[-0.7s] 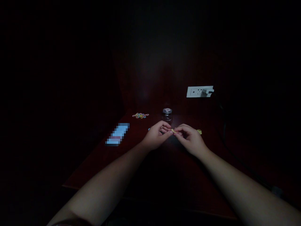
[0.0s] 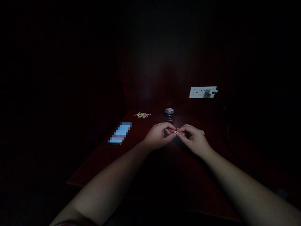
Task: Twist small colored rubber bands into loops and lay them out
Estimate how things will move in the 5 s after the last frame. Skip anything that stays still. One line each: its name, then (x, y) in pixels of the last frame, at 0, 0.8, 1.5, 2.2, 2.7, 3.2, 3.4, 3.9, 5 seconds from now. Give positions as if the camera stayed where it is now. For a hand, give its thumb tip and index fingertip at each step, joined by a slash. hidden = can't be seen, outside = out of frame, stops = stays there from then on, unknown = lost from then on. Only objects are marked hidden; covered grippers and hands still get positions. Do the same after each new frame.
left hand: (176, 134)/(176, 131) (175, 135)/(175, 135) (175, 136)/(176, 133) (174, 136)/(172, 136) (174, 137)/(172, 136) (174, 137)/(172, 137) (173, 136)/(171, 136) (173, 137)/(172, 136) (175, 137)/(174, 135)
right hand: (177, 133)/(176, 133) (177, 135)/(176, 134) (178, 135)/(178, 134) (179, 131)/(181, 136) (180, 132)/(181, 134) (180, 131)/(182, 133) (177, 133)/(179, 137) (178, 134)/(176, 134) (176, 138)/(179, 139)

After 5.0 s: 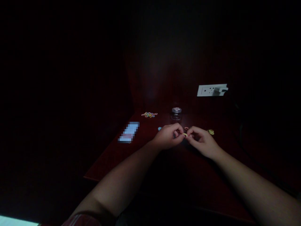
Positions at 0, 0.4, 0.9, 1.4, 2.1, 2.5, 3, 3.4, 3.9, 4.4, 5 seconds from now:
left hand: (184, 137)/(182, 135) (183, 136)/(182, 134) (183, 137)/(182, 136) (178, 130)/(178, 130) (183, 137)/(183, 136) (184, 137)/(184, 136) (185, 138)/(184, 138) (182, 133)/(181, 133) (183, 134)/(182, 133) (183, 136)/(183, 134) (184, 136)/(183, 135)
right hand: (185, 137)/(188, 139) (186, 139)/(190, 141) (185, 139)/(189, 139) (185, 137)/(186, 139) (185, 135)/(187, 137) (187, 135)/(187, 137) (190, 130)/(190, 133) (187, 134)/(186, 136) (187, 134)/(187, 136) stops

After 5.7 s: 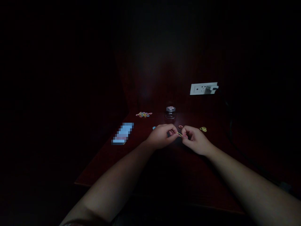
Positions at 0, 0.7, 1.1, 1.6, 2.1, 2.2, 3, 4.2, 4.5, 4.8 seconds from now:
right hand: (182, 139)/(186, 139) (180, 135)/(182, 134) (179, 134)/(180, 135) (183, 129)/(185, 131) (178, 135)/(181, 138) (179, 134)/(182, 137) (178, 137)/(181, 139) (179, 133)/(180, 134) stops

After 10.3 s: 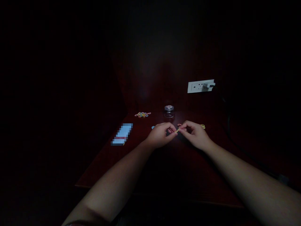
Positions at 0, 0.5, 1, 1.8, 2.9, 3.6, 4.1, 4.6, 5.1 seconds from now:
right hand: (179, 130)/(180, 131) (178, 130)/(180, 132) (181, 127)/(182, 130) (179, 131)/(180, 133) (180, 132)/(181, 134) (178, 132)/(179, 135) (176, 136)/(177, 139) (179, 129)/(180, 131) (177, 135)/(177, 138)

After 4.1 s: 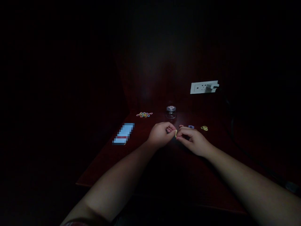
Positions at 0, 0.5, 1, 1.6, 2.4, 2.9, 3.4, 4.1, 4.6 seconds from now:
right hand: (177, 137)/(179, 141) (181, 131)/(182, 133) (178, 136)/(179, 140) (179, 134)/(180, 136) (181, 131)/(181, 132) (181, 131)/(181, 131) (181, 131)/(181, 132) (181, 131)/(180, 131) (180, 132)/(181, 133)

